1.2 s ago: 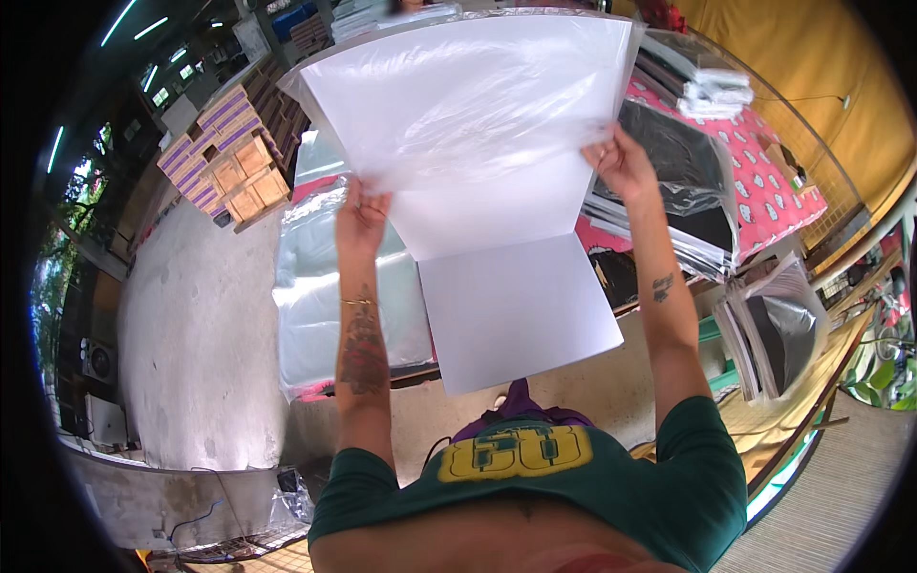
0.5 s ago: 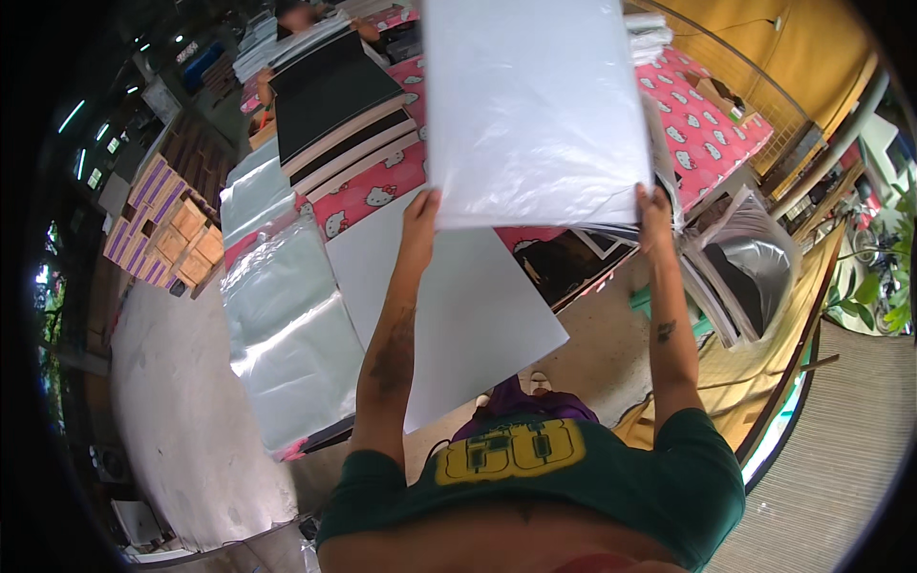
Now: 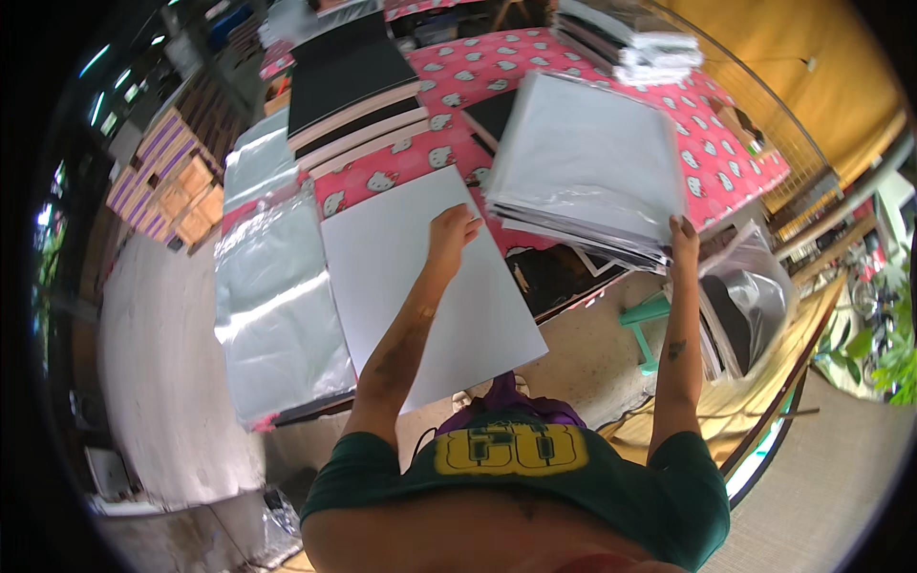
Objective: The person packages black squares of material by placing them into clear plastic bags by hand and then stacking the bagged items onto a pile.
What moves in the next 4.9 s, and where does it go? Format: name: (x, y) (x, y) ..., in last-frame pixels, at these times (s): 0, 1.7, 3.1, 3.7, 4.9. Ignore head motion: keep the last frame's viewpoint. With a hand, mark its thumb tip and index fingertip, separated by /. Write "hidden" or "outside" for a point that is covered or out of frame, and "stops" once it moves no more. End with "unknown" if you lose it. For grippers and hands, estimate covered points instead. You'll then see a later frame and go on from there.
black and white board: (427, 286) (427, 286) (427, 286) (427, 286) (398, 365)
clear plastic bag: (279, 304) (408, 308) (421, 293) (487, 365) (416, 396)
left hand: (463, 212)/(466, 210) (225, 358)/(228, 357) (268, 327)/(305, 330) (369, 430)/(380, 420) (213, 421)/(225, 381)
right hand: (673, 220)/(680, 217) (601, 244)/(598, 253) (563, 237)/(534, 235) (571, 284)/(554, 290) (618, 313)/(586, 292)

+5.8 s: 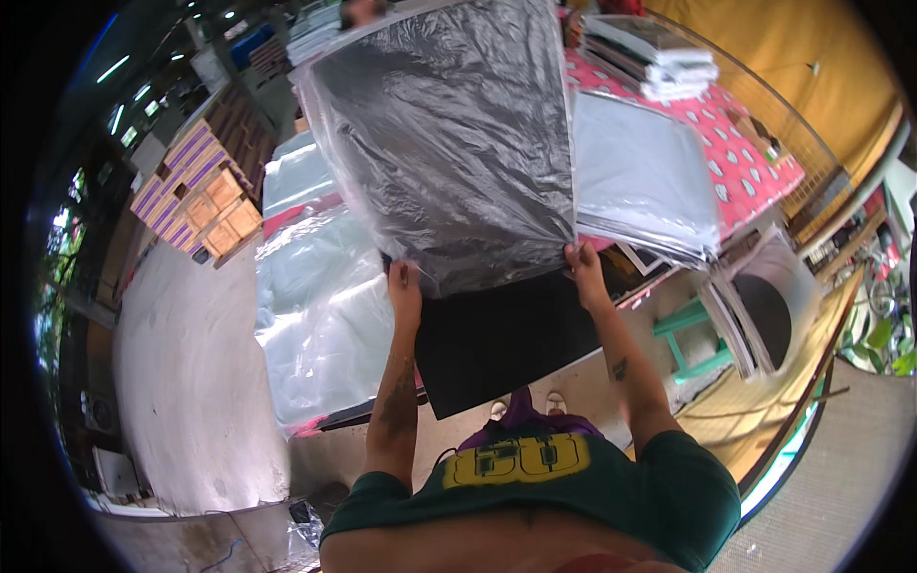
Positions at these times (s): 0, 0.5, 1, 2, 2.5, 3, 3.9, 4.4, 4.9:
black and white board: (456, 150) (647, 162) (636, 179) stops
clear plastic bag: (456, 150) (648, 159) (636, 179) stops
clear plastic bag: (327, 315) (327, 315) (327, 315) (431, 301) (494, 288) (530, 330) (499, 370) (600, 379) (514, 388)
left hand: (415, 265)/(413, 264) (561, 215)/(566, 200) (427, 283)/(416, 266) (417, 270)/(417, 292) (407, 266)/(408, 286) (505, 283)/(503, 237) (375, 397)/(378, 383) (442, 431)/(446, 407) (377, 382)/(400, 373)
right hand: (576, 244)/(576, 247) (703, 223)/(700, 223) (673, 260)/(688, 249) (486, 296)/(483, 299) (576, 264)/(556, 251) (567, 291)/(572, 283) (646, 317)/(638, 304) (641, 268)/(609, 277) (623, 323)/(616, 325)

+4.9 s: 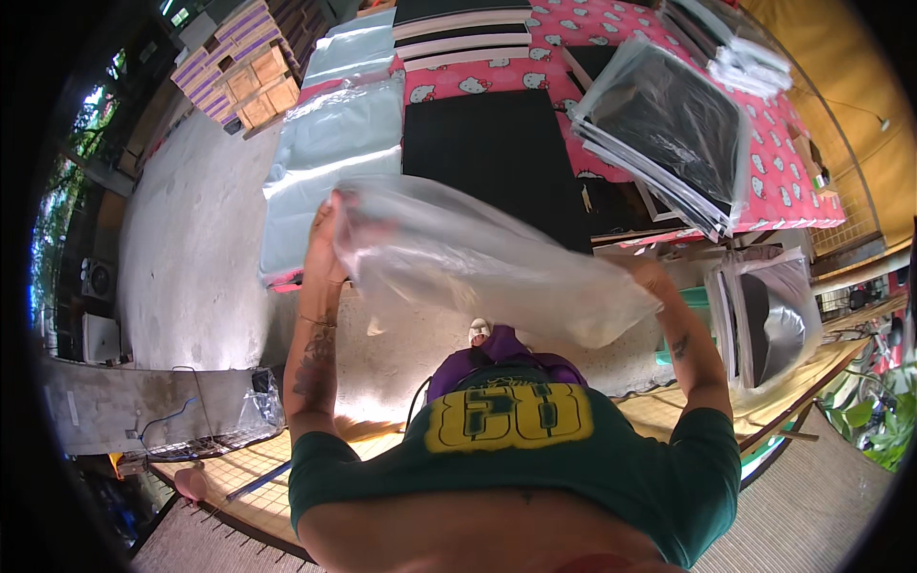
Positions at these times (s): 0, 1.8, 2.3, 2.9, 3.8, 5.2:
black and white board: (490, 169) (472, 49) (594, 54) (674, 123) (663, 123) (663, 123)
clear plastic bag: (480, 261) (470, 8) (594, 53) (674, 123) (663, 123) (663, 123)
clear plastic bag: (332, 169) (332, 169) (332, 169) (332, 169) (365, 188) (502, 211)
left hand: (352, 223)/(378, 225) (354, 86)/(357, 82) (483, 101)/(488, 106) (534, 107)/(534, 103) (371, 185)/(369, 178) (385, 204)/(372, 173)
right hand: (613, 247)/(605, 247) (616, 65)/(604, 58) (673, 159)/(668, 161) (733, 202)/(730, 198) (410, 181)/(403, 178) (623, 210)/(601, 176)

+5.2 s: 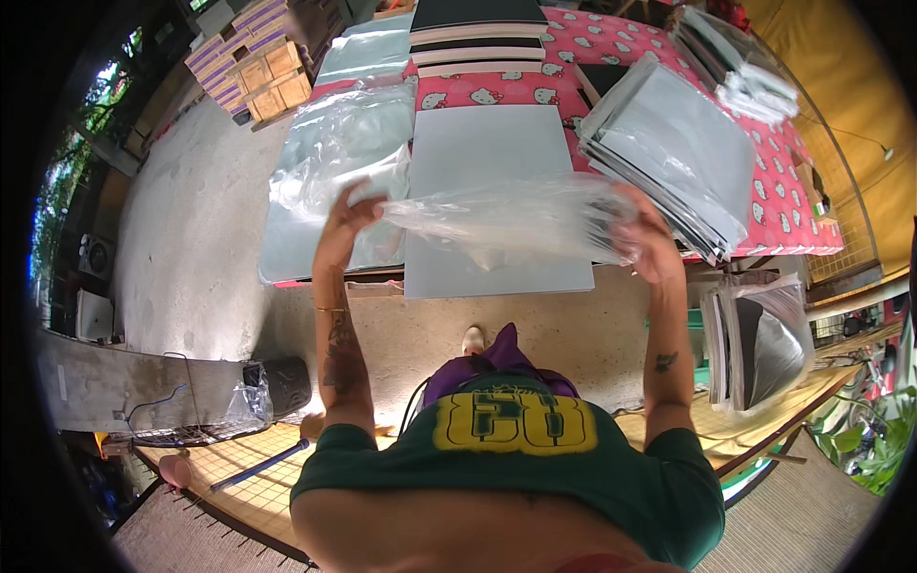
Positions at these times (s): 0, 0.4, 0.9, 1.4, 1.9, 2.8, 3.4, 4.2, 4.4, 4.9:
black and white board: (494, 186) (494, 186) (494, 186) (494, 186) (494, 186) (491, 203) (507, 66) (684, 127) (687, 138) (670, 148)
clear plastic bag: (509, 222) (547, 216) (556, 274) (505, 247) (544, 272) (498, 302) (513, 45) (686, 119) (694, 119) (674, 127)
clear plastic bag: (341, 160) (341, 160) (341, 160) (341, 160) (341, 160) (341, 160) (341, 160) (341, 160) (341, 160) (342, 180)
left hand: (395, 206)/(385, 174) (461, 209)/(467, 184) (434, 292)/(437, 277) (400, 213)/(426, 212) (385, 272)/(413, 275) (381, 297)/(381, 272) (393, 137)/(399, 133) (581, 125)/(582, 117) (608, 125)/(606, 119) (360, 168)/(346, 153)
right hand: (628, 230)/(609, 195) (643, 229)/(646, 210) (664, 199)/(639, 199) (636, 256)/(610, 235) (644, 268)/(621, 253) (615, 286)/(616, 255) (625, 154)/(620, 151) (731, 201)/(725, 199) (741, 208)/(744, 209) (718, 233)/(737, 240)

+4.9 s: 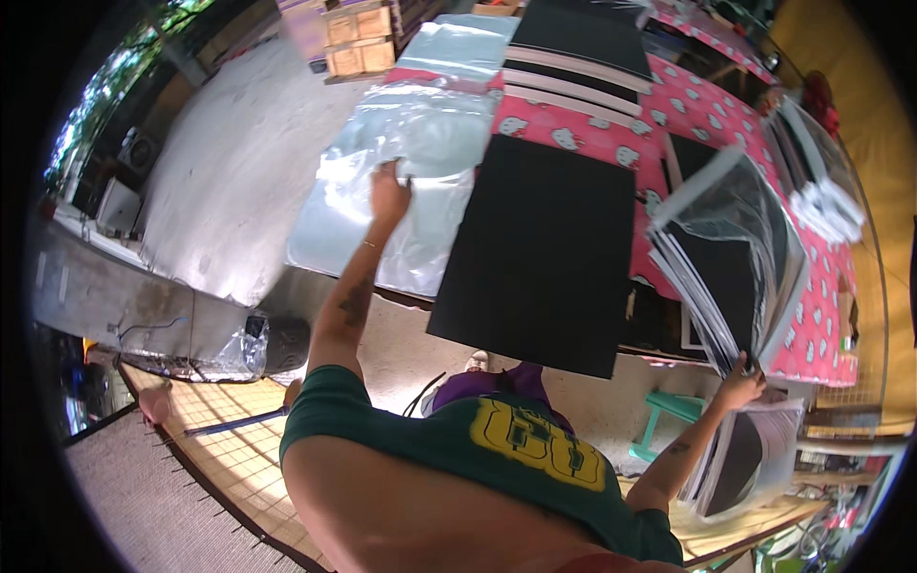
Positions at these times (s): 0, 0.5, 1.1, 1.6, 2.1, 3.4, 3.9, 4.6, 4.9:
clear plastic bag: (398, 183) (482, 209) (533, 246) (558, 298) (559, 326) (496, 276) (531, 301) (559, 331) (517, 359)
left hand: (420, 179)/(410, 158) (477, 193)/(458, 203) (533, 275)/(524, 253) (488, 260)/(484, 265) (511, 276)/(529, 265) (415, 240)/(421, 246) (420, 274)/(436, 277) (389, 270)/(417, 267) (394, 316)/(418, 305)
right hand: (745, 356)/(760, 367) (542, 231)/(532, 221) (554, 285)/(555, 269) (612, 327)/(606, 299) (637, 350)/(638, 331) (663, 298)/(634, 280) (668, 299)/(637, 292) (657, 301)/(661, 284) (635, 378)/(616, 366)

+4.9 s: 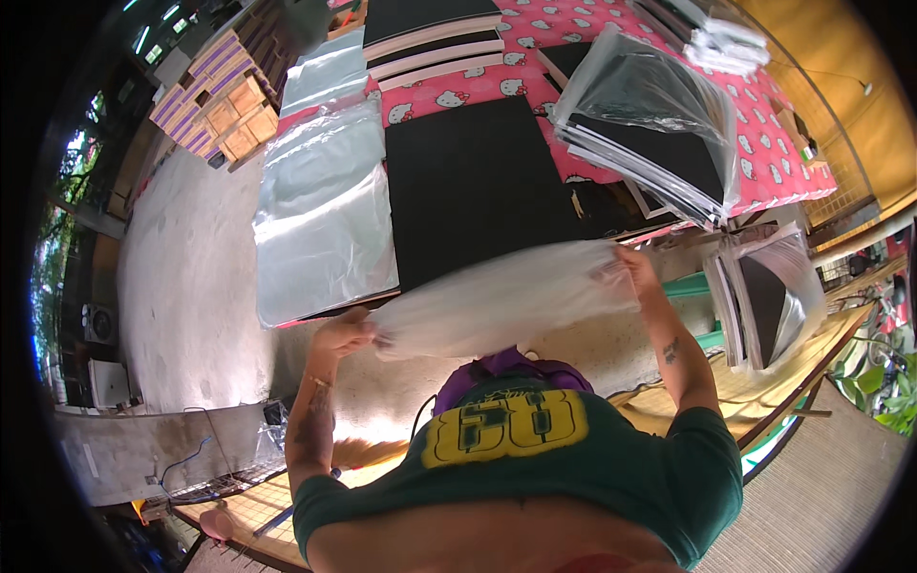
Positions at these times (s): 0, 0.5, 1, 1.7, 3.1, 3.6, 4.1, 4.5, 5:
black and white board: (476, 189) (487, 198) (460, 102) (489, 62) (649, 118) stops
clear plastic bag: (499, 301) (500, 306) (463, 83) (493, 58) (649, 118) stops
clear plastic bag: (324, 215) (324, 215) (324, 215) (324, 215) (316, 209) (302, 236) (314, 204) (408, 196) (446, 256)
left hand: (364, 309)/(383, 292) (413, 322)/(400, 298) (248, 144)/(258, 116) (406, 158)/(404, 164) (344, 252)/(344, 250) (366, 220)/(365, 221) (305, 194)/(288, 190) (401, 178)/(420, 166) (340, 257)/(339, 250)
right hand: (616, 264)/(593, 262) (597, 290)/(600, 255) (708, 104)/(688, 76) (589, 171)/(592, 169) (582, 177)/(590, 161) (410, 218)/(401, 216) (499, 167)/(493, 157) (602, 164)/(591, 159) (612, 253)/(616, 248)

